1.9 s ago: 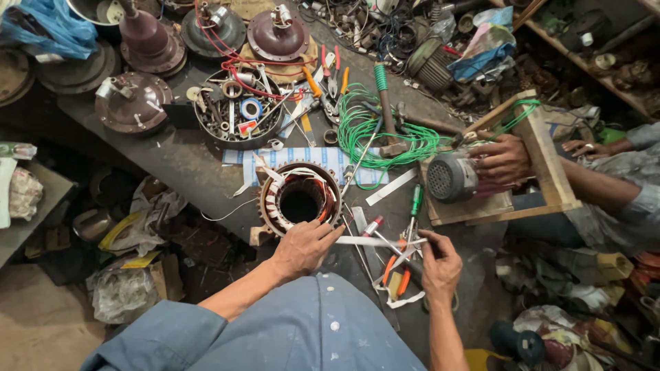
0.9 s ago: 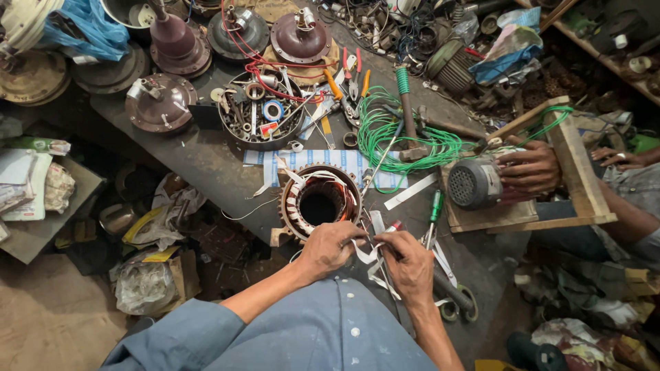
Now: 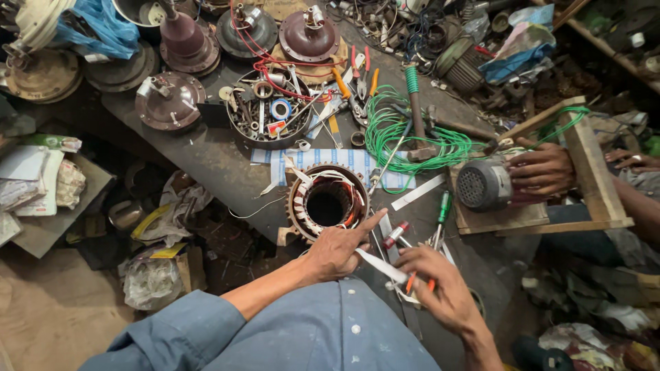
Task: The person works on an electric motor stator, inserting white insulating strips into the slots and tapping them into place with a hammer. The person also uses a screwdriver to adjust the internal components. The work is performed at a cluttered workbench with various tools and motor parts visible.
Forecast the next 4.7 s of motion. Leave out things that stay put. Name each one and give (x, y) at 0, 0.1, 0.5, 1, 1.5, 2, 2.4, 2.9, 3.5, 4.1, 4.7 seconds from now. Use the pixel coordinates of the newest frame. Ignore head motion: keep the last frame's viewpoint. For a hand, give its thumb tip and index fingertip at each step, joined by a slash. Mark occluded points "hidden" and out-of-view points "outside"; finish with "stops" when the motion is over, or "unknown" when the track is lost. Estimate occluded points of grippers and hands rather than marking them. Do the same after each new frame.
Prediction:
white insulating tape strip: (379, 265) (380, 266) (365, 252) (373, 269) (385, 274) (377, 269) (380, 267) (399, 288) (439, 257) (430, 289) (377, 282)
left hand: (366, 248)/(381, 206) (366, 249)/(381, 207) (364, 255)/(378, 207) (362, 265)/(386, 223) (365, 268)/(393, 234) (366, 266)/(385, 225) (371, 266)/(387, 229) (374, 268)/(393, 234) (367, 273)/(376, 249) (379, 283)/(385, 268) (368, 274)/(363, 275)
right hand: (410, 279)/(407, 274) (401, 255)/(399, 253) (375, 253)/(373, 246) (389, 279)/(382, 263) (404, 288)/(397, 271) (384, 262)/(383, 255) (393, 256)/(392, 246) (420, 290)/(412, 282) (544, 214)/(530, 217) (466, 239)/(462, 228) (384, 266)/(388, 261)

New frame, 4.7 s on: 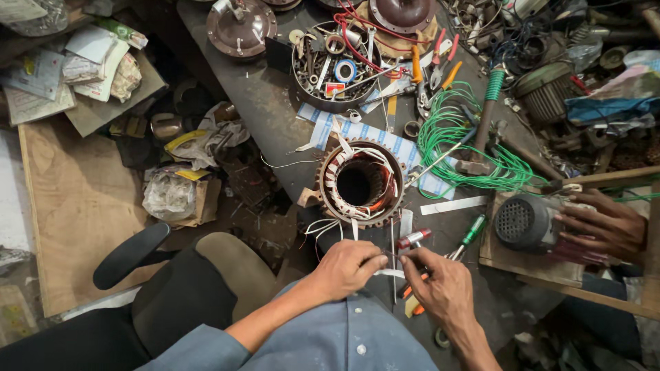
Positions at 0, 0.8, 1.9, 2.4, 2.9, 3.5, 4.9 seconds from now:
white insulating tape strip: (390, 273) (397, 269) (363, 226) (363, 226) (364, 228) (383, 240) (381, 226)
left hand: (385, 262)/(379, 261) (375, 268)/(375, 263) (395, 256)/(398, 237) (397, 256)/(402, 241) (400, 255)/(403, 242) (386, 258)/(385, 248) (370, 225)/(376, 218)
right hand: (403, 262)/(408, 259) (409, 269)/(413, 268) (377, 196)/(371, 189) (372, 198)/(372, 198) (367, 205)/(371, 207) (358, 195)/(365, 197) (369, 198)/(361, 200)

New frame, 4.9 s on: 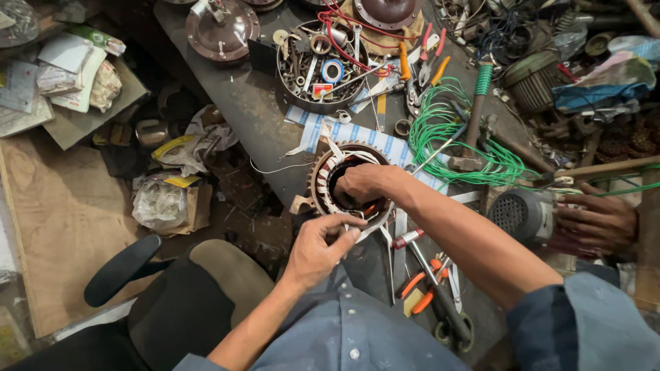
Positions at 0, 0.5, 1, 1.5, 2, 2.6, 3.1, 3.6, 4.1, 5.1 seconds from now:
white insulating tape strip: (369, 230) (340, 224) (341, 204) (374, 180) (385, 182) (365, 182) (366, 176) (367, 183) (371, 178) (366, 193)
long green-handled screwdriver: (391, 263) (391, 263) (391, 263) (391, 263) (391, 263) (391, 263) (395, 248) (472, 209) (485, 233) (412, 214)
coil of green wire: (457, 142) (457, 142) (457, 142) (457, 142) (457, 142) (457, 142) (457, 142) (457, 142) (457, 142) (445, 156)
left hand: (356, 233)/(363, 225) (346, 190)/(357, 185) (323, 162)/(341, 160) (342, 169)/(361, 167) (367, 165)/(382, 163) (346, 139)/(361, 143) (347, 139)/(361, 143) (353, 144)/(367, 149) (356, 137)/(371, 141) (348, 153)/(366, 157)
right hand: (357, 200)/(350, 202) (356, 200)/(353, 195) (363, 209)/(348, 195) (404, 189)/(401, 179) (456, 263)/(458, 259) (445, 244)/(459, 235) (393, 209)/(398, 200) (453, 217)/(459, 204) (443, 247)/(443, 240) (471, 123)/(466, 115)

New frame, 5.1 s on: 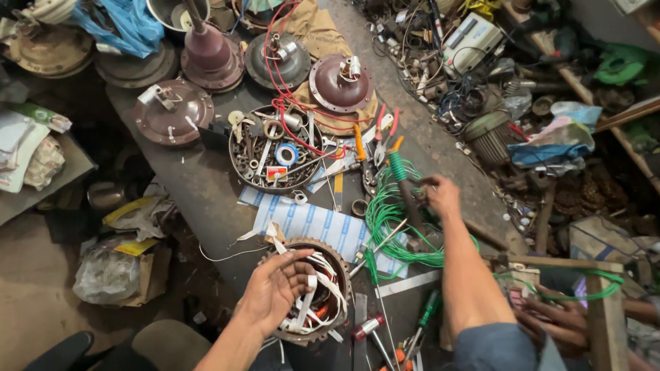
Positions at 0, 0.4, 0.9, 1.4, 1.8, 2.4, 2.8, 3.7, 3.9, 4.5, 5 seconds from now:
long green-handled screwdriver: (377, 291) (377, 291) (377, 291) (377, 291) (377, 291) (377, 291) (370, 290) (429, 366) (422, 370) (397, 350) (402, 316)
hammer with green grip: (407, 198) (398, 196) (403, 199) (407, 209) (398, 215) (390, 210) stops
coil of green wire: (407, 218) (397, 215) (402, 224) (403, 227) stops
left hand: (288, 252)/(310, 251) (295, 257)/(317, 259) (296, 257)/(318, 260) (299, 257)/(320, 258) (297, 256)/(319, 256) (298, 245)/(318, 248) (296, 247)/(315, 249) (297, 242)/(318, 245) stops
right hand: (429, 186)/(425, 177) (414, 187)/(425, 184) (413, 184)/(424, 179) (415, 184)/(419, 175) (414, 196)/(414, 178) (394, 331)/(396, 324) (381, 338)/(388, 325) (334, 358)/(349, 359) (329, 359)/(345, 361) (315, 357)/(321, 354) (318, 336)/(325, 332)

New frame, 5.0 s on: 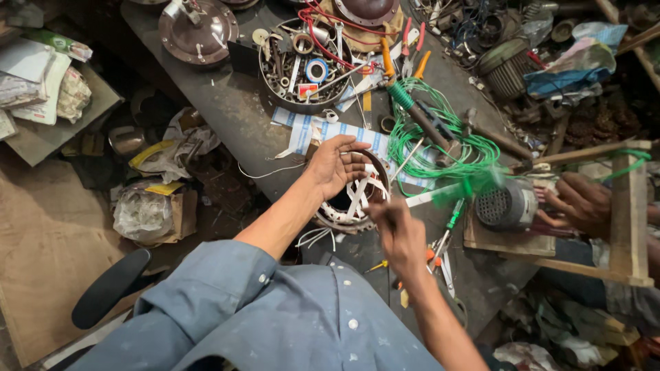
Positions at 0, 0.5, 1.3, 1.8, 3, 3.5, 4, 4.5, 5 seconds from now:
white insulating tape strip: (361, 189) (360, 188) (360, 187) (359, 187) (348, 192) (346, 192) (368, 209) (389, 205) (375, 190)
long green-handled screwdriver: (449, 194) (436, 164) (486, 227) (346, 270) (237, 273) (447, 193) (405, 198) stops
left hand: (350, 137)/(367, 147) (350, 137)/(368, 147) (349, 136)/(367, 145) (348, 135)/(365, 145) (328, 142)/(351, 149) (329, 145)/(352, 152) (354, 170)/(376, 177) (387, 170)/(399, 180) (377, 141)/(389, 153)
right hand: (377, 209)/(383, 205) (376, 202)/(381, 196) (399, 220)/(409, 221) (355, 249)/(345, 235) (326, 255)/(315, 244) (439, 230)/(443, 219) (364, 228)/(371, 209) (374, 220)/(376, 210) (363, 206)/(368, 201)

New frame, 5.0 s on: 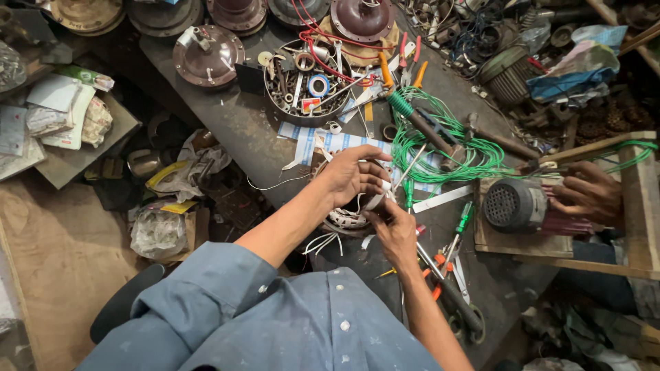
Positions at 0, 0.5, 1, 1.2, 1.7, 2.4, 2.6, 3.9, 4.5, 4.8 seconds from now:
white insulating tape strip: (377, 198) (362, 187) (363, 200) (363, 201) (355, 195) (373, 203) (379, 228) (364, 227) stops
left hand: (376, 150)/(389, 160) (360, 152)/(360, 143) (355, 230)/(357, 182) (355, 226)/(357, 180) (354, 232)/(359, 194) (356, 242)/(359, 198) (355, 239)/(357, 196) (363, 239)/(360, 194) (362, 237)/(352, 195) (361, 237)/(347, 194)
right hand: (367, 214)/(371, 208) (357, 208)/(365, 203) (362, 213)/(366, 209) (362, 212)/(366, 207) (357, 205)/(363, 201) (391, 218)/(384, 213) (439, 213)/(430, 207) (369, 235)/(367, 233) (367, 237)/(368, 240) (368, 233)/(363, 241)

